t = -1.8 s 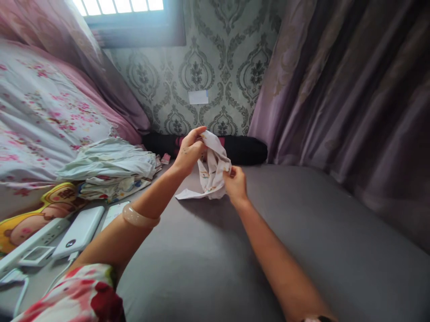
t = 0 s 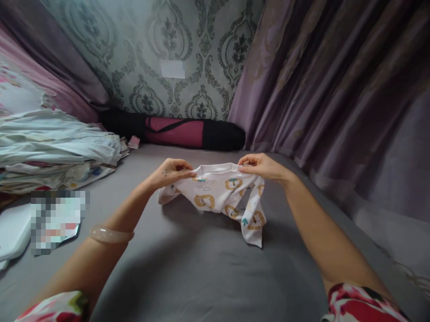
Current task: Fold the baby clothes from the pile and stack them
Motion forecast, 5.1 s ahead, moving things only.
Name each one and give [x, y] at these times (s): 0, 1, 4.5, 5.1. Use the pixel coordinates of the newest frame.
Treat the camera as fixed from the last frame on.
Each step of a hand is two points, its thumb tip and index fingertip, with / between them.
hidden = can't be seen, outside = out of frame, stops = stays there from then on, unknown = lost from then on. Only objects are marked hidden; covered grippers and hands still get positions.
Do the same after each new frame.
white lion-print baby shirt: [218, 191] [219, 166] [220, 157] [213, 165]
right hand: [239, 170]/[238, 168] [251, 132]/[250, 133] [250, 136]/[248, 137] [252, 131]/[247, 132]

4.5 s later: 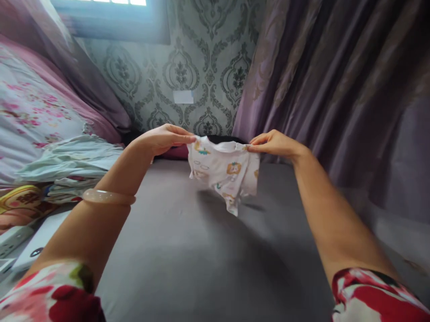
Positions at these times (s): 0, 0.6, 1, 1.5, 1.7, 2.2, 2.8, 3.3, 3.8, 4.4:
white lion-print baby shirt: [224, 168] [218, 176] [220, 166] [222, 167] [220, 170] [221, 167] [221, 164] [218, 172] [214, 251] [213, 223]
right hand: [247, 150]/[246, 150] [249, 145]/[247, 146] [253, 143]/[249, 145] [246, 141]/[248, 142] [243, 146]/[243, 147] [241, 135]/[242, 139] [246, 131]/[246, 135] [277, 141]/[266, 136] [237, 193]/[237, 195] [230, 187]/[231, 188]

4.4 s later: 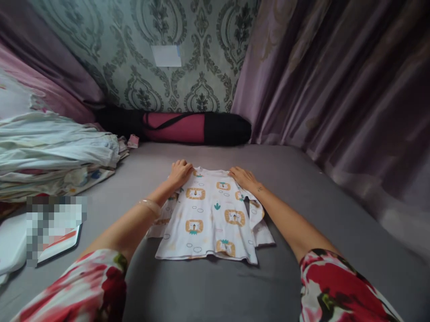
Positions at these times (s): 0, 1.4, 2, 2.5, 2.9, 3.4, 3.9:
white lion-print baby shirt: [211, 213] [208, 194] [203, 189] stops
left hand: [193, 169]/[192, 171] [200, 161]/[197, 156] [231, 171]/[236, 170] [232, 171]/[236, 168] [232, 171]/[237, 168] [238, 173]/[238, 168] [242, 176]/[238, 167]
right hand: [230, 174]/[230, 175] [230, 156]/[230, 158] [252, 206]/[257, 208] [255, 206]/[260, 208] [274, 175]/[276, 175] [286, 171]/[285, 169] [263, 170]/[264, 165]

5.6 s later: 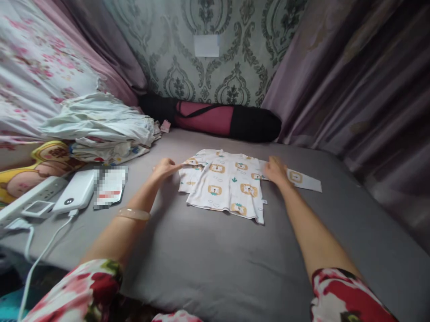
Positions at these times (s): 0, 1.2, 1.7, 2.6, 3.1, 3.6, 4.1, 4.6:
left hand: [183, 165]/[176, 165] [160, 163]/[165, 160] [162, 158]/[157, 156] [150, 154]/[151, 152] [207, 154]/[209, 154] [182, 158]/[178, 152] [171, 160]/[166, 151] unknown
right hand: [256, 163]/[258, 159] [204, 158]/[206, 152] [204, 158]/[204, 152] [203, 156]/[206, 150] [205, 159]/[206, 150] [204, 156]/[206, 151] stops

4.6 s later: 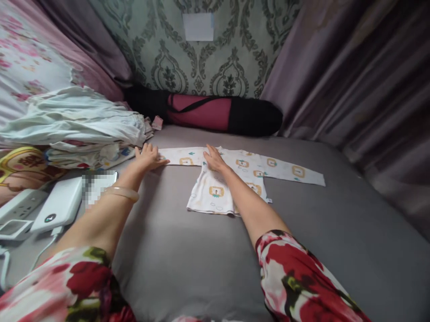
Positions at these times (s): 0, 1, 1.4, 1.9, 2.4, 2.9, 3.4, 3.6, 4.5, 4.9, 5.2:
right hand: [205, 154]/[207, 147] [263, 213]/[267, 214] [274, 212]/[270, 207] [272, 201]/[269, 202] [271, 177]/[264, 175] [272, 175]/[267, 175] [250, 179]/[249, 169] [247, 181]/[249, 171] [190, 199]/[189, 199] [186, 209]/[184, 209] [208, 182]/[203, 185]

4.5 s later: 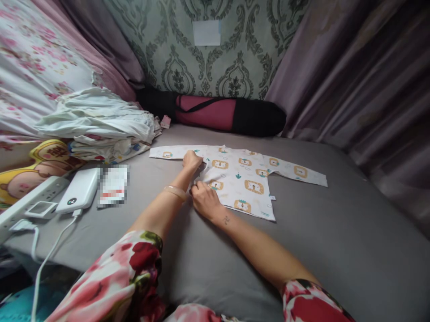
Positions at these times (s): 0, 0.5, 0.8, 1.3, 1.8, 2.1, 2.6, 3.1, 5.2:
left hand: [201, 160]/[199, 160] [200, 154]/[199, 155] [203, 160]/[200, 164] [202, 159]/[201, 158] [203, 166]/[200, 161] [226, 191]/[223, 177] [224, 195]/[218, 178] [222, 196]/[218, 179] [225, 206]/[231, 203]
right hand: [194, 192]/[192, 193] [189, 201]/[188, 201] [211, 177]/[206, 180] [213, 185]/[215, 172] [224, 216]/[216, 205] [248, 190]/[250, 179] [251, 200]/[251, 186] [252, 202]/[252, 188] [325, 252]/[295, 241]

